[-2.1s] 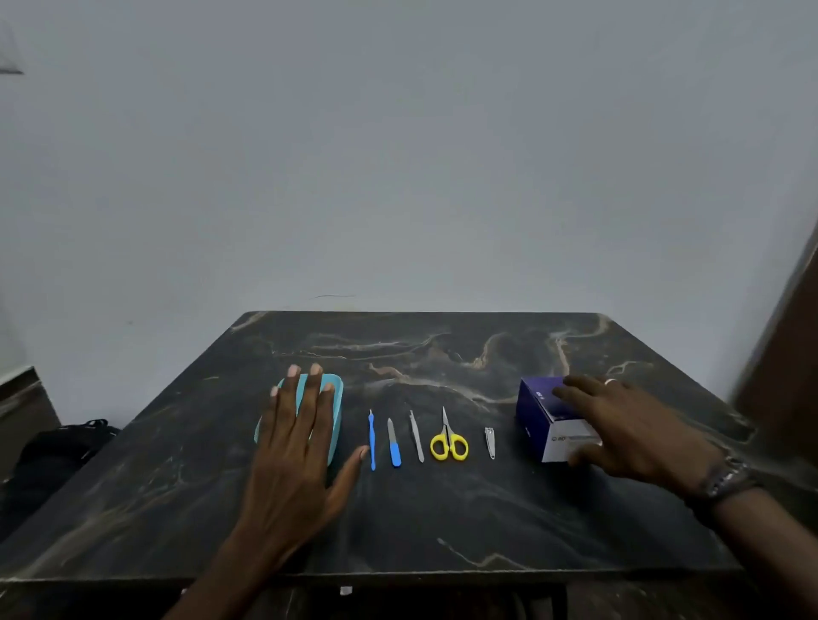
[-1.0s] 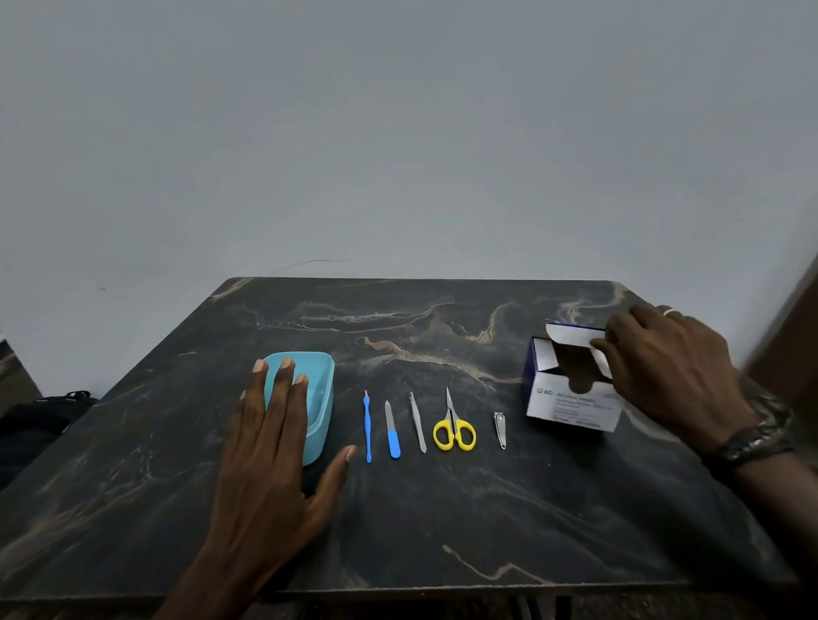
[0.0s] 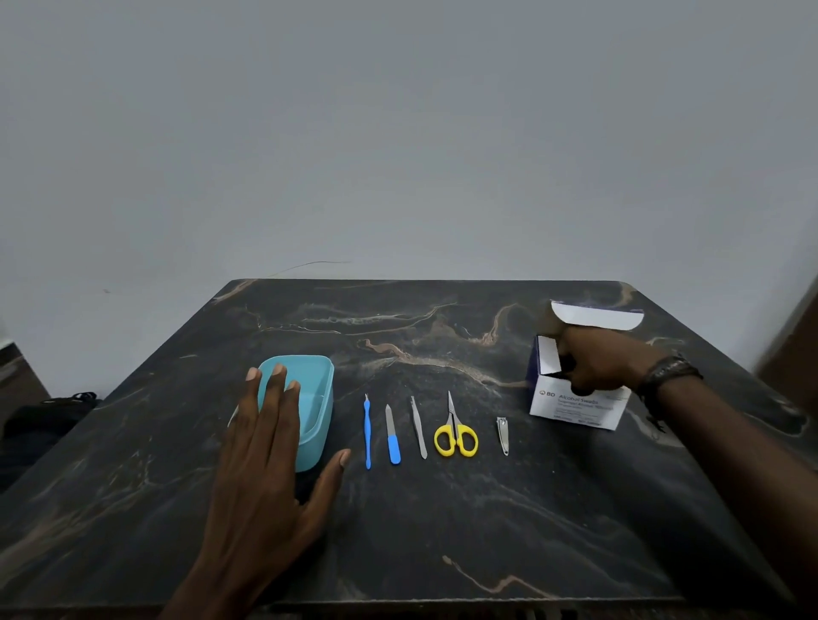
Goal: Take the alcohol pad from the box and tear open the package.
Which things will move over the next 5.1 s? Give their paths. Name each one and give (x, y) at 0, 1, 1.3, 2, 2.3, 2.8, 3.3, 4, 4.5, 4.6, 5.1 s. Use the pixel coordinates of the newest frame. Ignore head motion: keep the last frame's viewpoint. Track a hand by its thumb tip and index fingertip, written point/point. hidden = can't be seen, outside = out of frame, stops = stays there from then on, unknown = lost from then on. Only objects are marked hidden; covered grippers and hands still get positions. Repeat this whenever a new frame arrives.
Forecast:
purple and white alcohol swab box: (578, 387) (597, 401) (588, 402) (586, 391) stops
white printed alcohol pad packet: hidden hidden hidden (591, 390) (528, 390) (434, 354) (433, 323) (426, 352) (429, 360) stops
left hand: (345, 452)/(292, 379) (344, 450)/(291, 381) (339, 455)/(293, 383) (338, 452)/(294, 384) (336, 448)/(295, 382) (412, 373)/(398, 335) (414, 315)/(423, 301) (411, 338)/(427, 325) (416, 347)/(433, 326) (417, 349)/(432, 330) (418, 349)/(418, 333)
right hand: (580, 380)/(579, 366) (609, 390)/(598, 392) (621, 398)/(587, 386) (607, 395)/(595, 394) (543, 396)/(525, 347) (433, 374)/(444, 363) (423, 344)/(426, 339) (442, 351)/(439, 343) (443, 357)/(434, 348) stops

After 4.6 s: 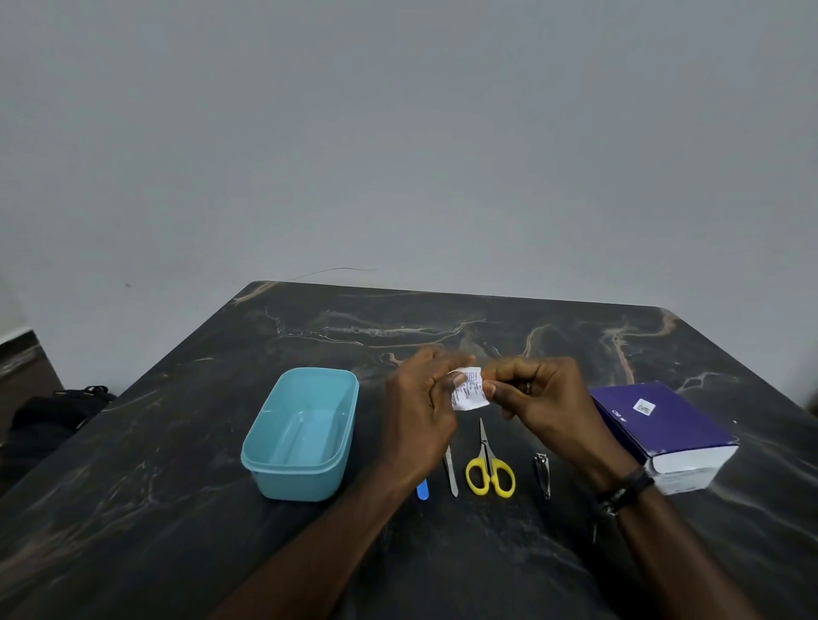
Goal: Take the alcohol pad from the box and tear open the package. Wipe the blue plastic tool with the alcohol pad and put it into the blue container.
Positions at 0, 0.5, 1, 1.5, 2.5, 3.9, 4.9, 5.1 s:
small white alcohol pad: hidden hidden hidden hidden hidden (496, 350) (481, 386) (499, 371)
left hand: (453, 372)/(472, 352) (455, 372)/(455, 355) (457, 374)/(460, 357) (458, 369)/(457, 353) (460, 371)/(460, 356) (430, 351)/(442, 331) (408, 441)/(406, 424) (431, 383)/(426, 385)
right hand: (482, 387)/(475, 381) (479, 386)/(473, 379) (478, 392)/(469, 385) (490, 377)/(478, 381) (471, 384)/(466, 391) (497, 345)/(489, 348) (485, 383)/(479, 376) (504, 363)/(498, 362)

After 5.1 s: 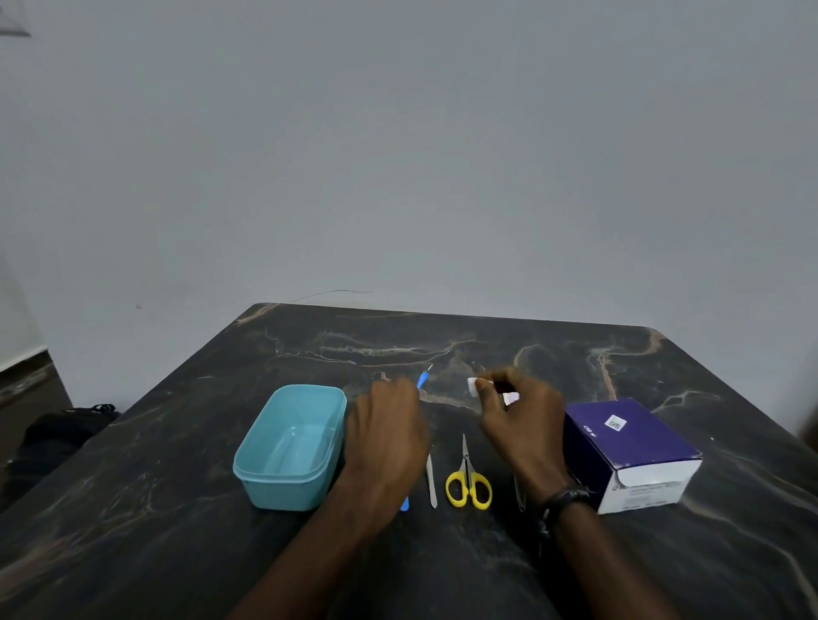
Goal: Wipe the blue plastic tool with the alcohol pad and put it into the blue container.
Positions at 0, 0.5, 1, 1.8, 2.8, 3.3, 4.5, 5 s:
small white alcohol pad: (477, 387) (478, 379) (469, 369) stops
blue plastic cuticle tool: (422, 381) (465, 391) (458, 394) (464, 403) (466, 402) (465, 404) (457, 397) (461, 408)
left hand: (412, 398)/(408, 400) (468, 402)/(461, 410) (460, 405)/(457, 410) (465, 412)/(463, 414) (467, 410)/(465, 417) (467, 410)/(465, 420) (465, 405)/(450, 408) (469, 419)/(457, 412)
right hand: (481, 379)/(476, 378) (484, 377)/(490, 367) (482, 375)/(491, 350) (477, 381)/(466, 379) (477, 376)/(468, 378) (474, 380)/(464, 386) (480, 371)/(469, 371) (476, 377)/(469, 376)

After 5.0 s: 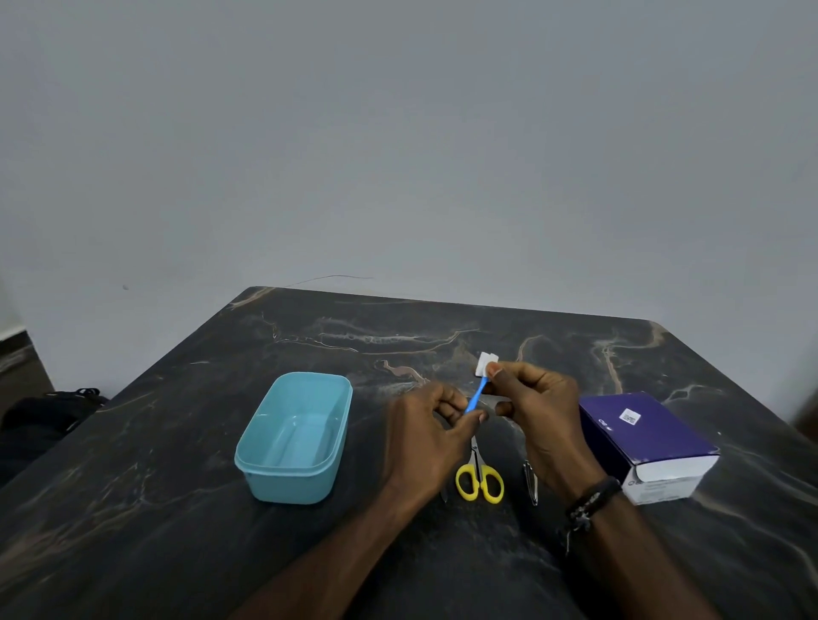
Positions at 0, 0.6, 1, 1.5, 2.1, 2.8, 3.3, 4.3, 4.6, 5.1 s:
small white alcohol pad: (487, 364) (508, 356) (457, 393) (446, 403) (442, 416) (450, 408) (453, 423) (444, 425) (447, 415) (461, 385)
blue plastic cuticle tool: (474, 400) (469, 395) (438, 364) (437, 370) (443, 376) (451, 387) (451, 384) (445, 384) (446, 387) (466, 371)
left hand: (483, 412)/(470, 404) (482, 395)/(468, 394) (450, 365)/(443, 361) (441, 362)/(441, 366) (451, 369)/(446, 386) (458, 374)/(457, 392) (460, 379)/(453, 395) (456, 376)/(446, 393) (456, 376)/(448, 393) (451, 366)/(455, 370)
right hand: (490, 368)/(482, 367) (508, 359)/(498, 365) (458, 396)/(454, 407) (455, 402)/(446, 409) (445, 413)/(440, 429) (457, 396)/(432, 409) (448, 411)/(436, 430) (441, 411)/(422, 431) (444, 404)/(425, 420) (464, 380)/(444, 389)

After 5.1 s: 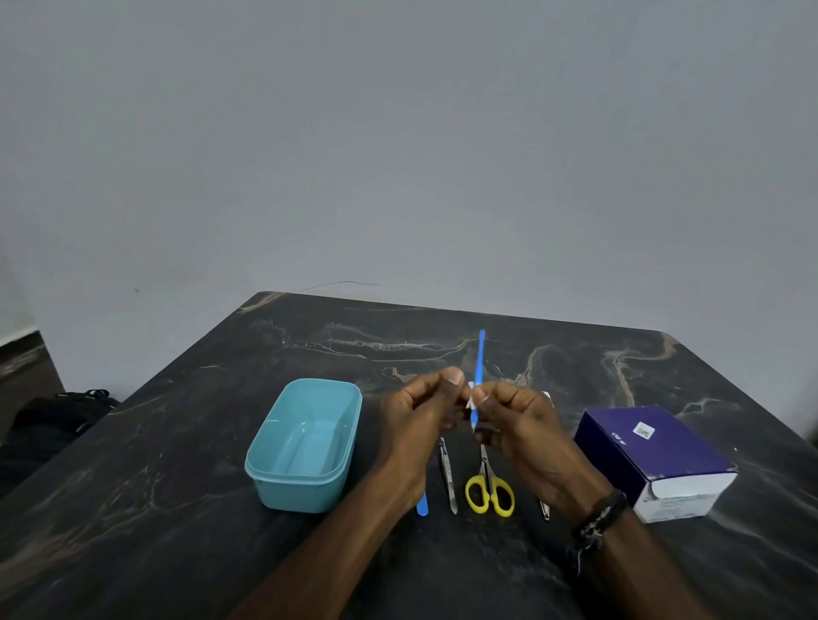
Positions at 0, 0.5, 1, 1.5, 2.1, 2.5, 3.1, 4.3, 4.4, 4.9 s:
small white alcohol pad: (472, 395) (487, 381) (491, 378) (513, 369) (512, 372) (451, 432) (454, 435) (458, 436) (462, 421) (472, 404)
blue plastic cuticle tool: (477, 381) (495, 371) (495, 375) (503, 387) (467, 379) (448, 386) (455, 394) (434, 343) (395, 335) (362, 395)
left hand: (462, 376)/(465, 379) (490, 418)/(485, 415) (486, 414)/(482, 410) (489, 413)/(488, 415) (460, 383)/(461, 385) (449, 370)/(448, 382) (454, 374)/(460, 382) (433, 313)/(439, 315) (395, 296)/(394, 301) (325, 412)/(312, 406)
right hand: (475, 390)/(455, 399) (495, 381)/(473, 382) (493, 375)/(470, 380) (512, 369)/(493, 374) (511, 371)/(497, 372) (455, 424)/(442, 436) (453, 424)/(440, 438) (454, 427)/(444, 444) (460, 414)/(448, 431) (472, 399)/(455, 412)

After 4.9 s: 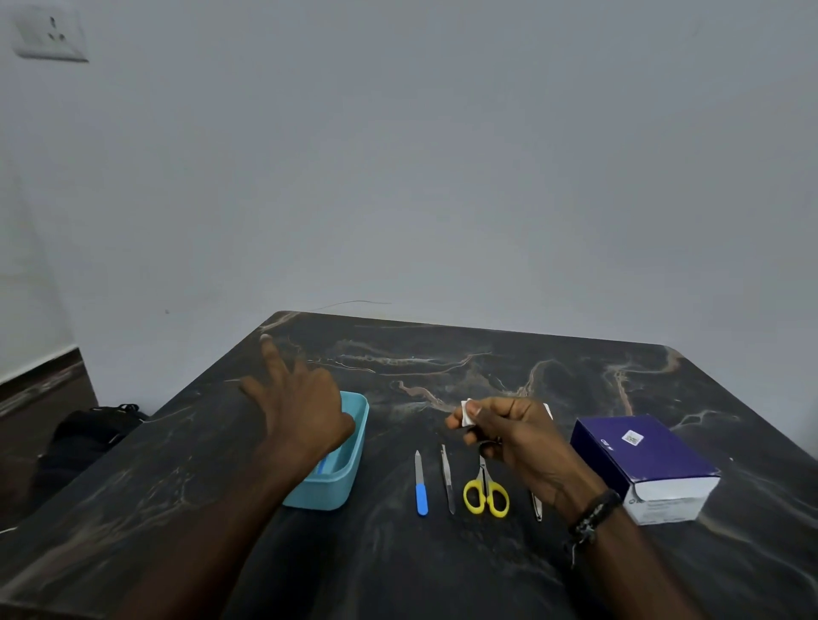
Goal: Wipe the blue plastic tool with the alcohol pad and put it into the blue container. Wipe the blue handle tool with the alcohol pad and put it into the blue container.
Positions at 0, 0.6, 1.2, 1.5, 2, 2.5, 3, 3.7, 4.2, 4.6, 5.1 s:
small white alcohol pad: (468, 412) (468, 409) (481, 395) (479, 395) (477, 396) (489, 388) (482, 393) (482, 394) (474, 402) (487, 391) (476, 401)
blue plastic cuticle tool: (367, 402) (342, 454) stops
metal nail file with blue handle: (421, 483) (421, 483) (427, 460) (429, 451) (432, 438) (456, 382) (465, 394) (476, 403) stops
left hand: (336, 419)/(324, 413) (342, 420)/(330, 408) (428, 478)/(424, 448) (430, 476)/(422, 454) (419, 459)/(414, 453) (456, 397)/(453, 385) (468, 410)/(465, 397) (480, 422)/(474, 412) stops
right hand: (468, 407)/(453, 419) (471, 403)/(455, 411) (482, 394)/(470, 389) (480, 395)/(472, 391) (483, 393)/(473, 389) (497, 387)/(487, 381) (487, 392)/(477, 387) (483, 390)/(473, 393) (475, 397)/(466, 401) (487, 390)/(478, 392) (474, 398)/(464, 404)

